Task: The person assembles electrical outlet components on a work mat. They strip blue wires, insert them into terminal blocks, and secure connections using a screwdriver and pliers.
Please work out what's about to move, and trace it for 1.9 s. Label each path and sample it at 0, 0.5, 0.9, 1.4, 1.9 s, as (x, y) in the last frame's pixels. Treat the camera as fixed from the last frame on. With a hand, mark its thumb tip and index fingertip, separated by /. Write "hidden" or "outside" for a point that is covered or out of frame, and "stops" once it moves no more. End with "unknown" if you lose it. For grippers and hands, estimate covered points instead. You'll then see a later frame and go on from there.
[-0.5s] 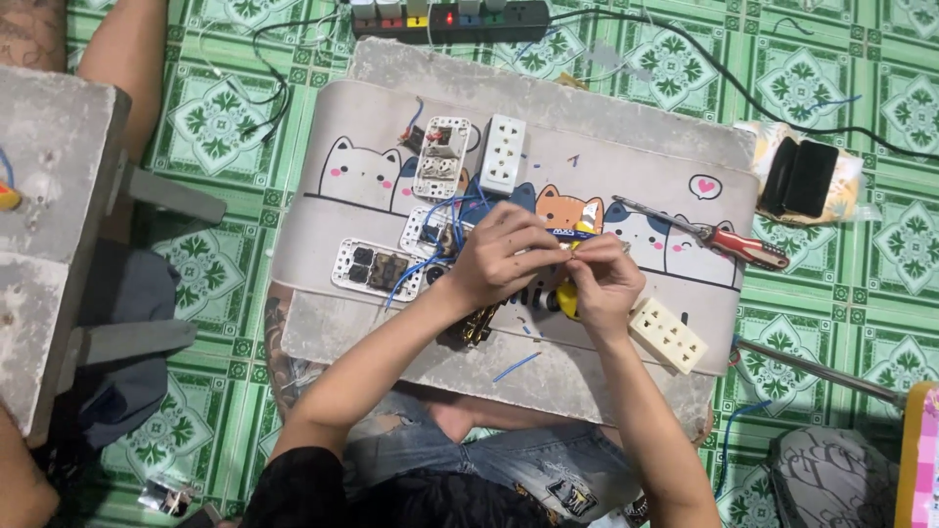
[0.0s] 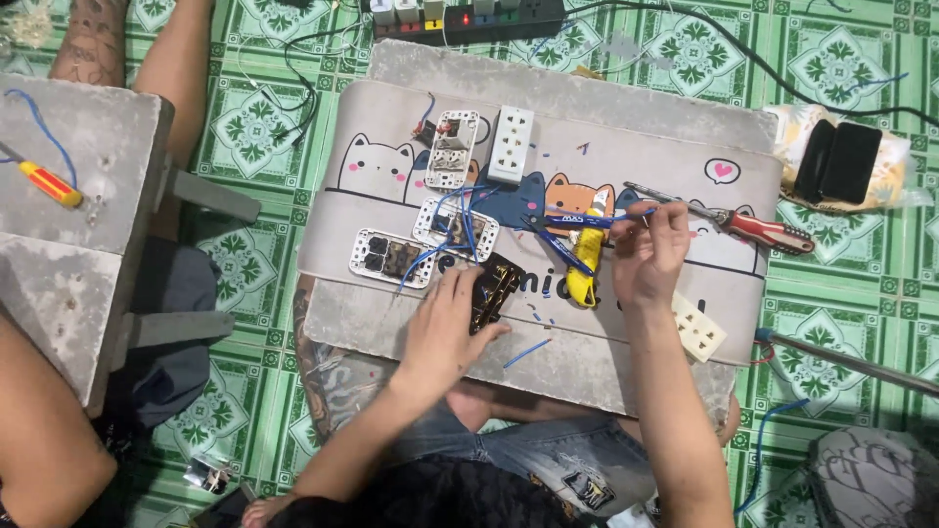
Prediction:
black socket block with brass contacts: (493, 290) (504, 248) (542, 179) (532, 172) (532, 172)
short blue wire: (609, 220) (613, 229) (629, 224) (617, 217) (614, 212)
left hand: (508, 323)/(478, 266) (516, 295)/(499, 223) (544, 202)/(534, 157) (536, 210)/(518, 163) (544, 202)/(521, 159)
right hand: (667, 210)/(659, 214) (705, 214)/(695, 214) (719, 212)/(708, 213) (712, 214)/(703, 210) (703, 211)/(695, 214)

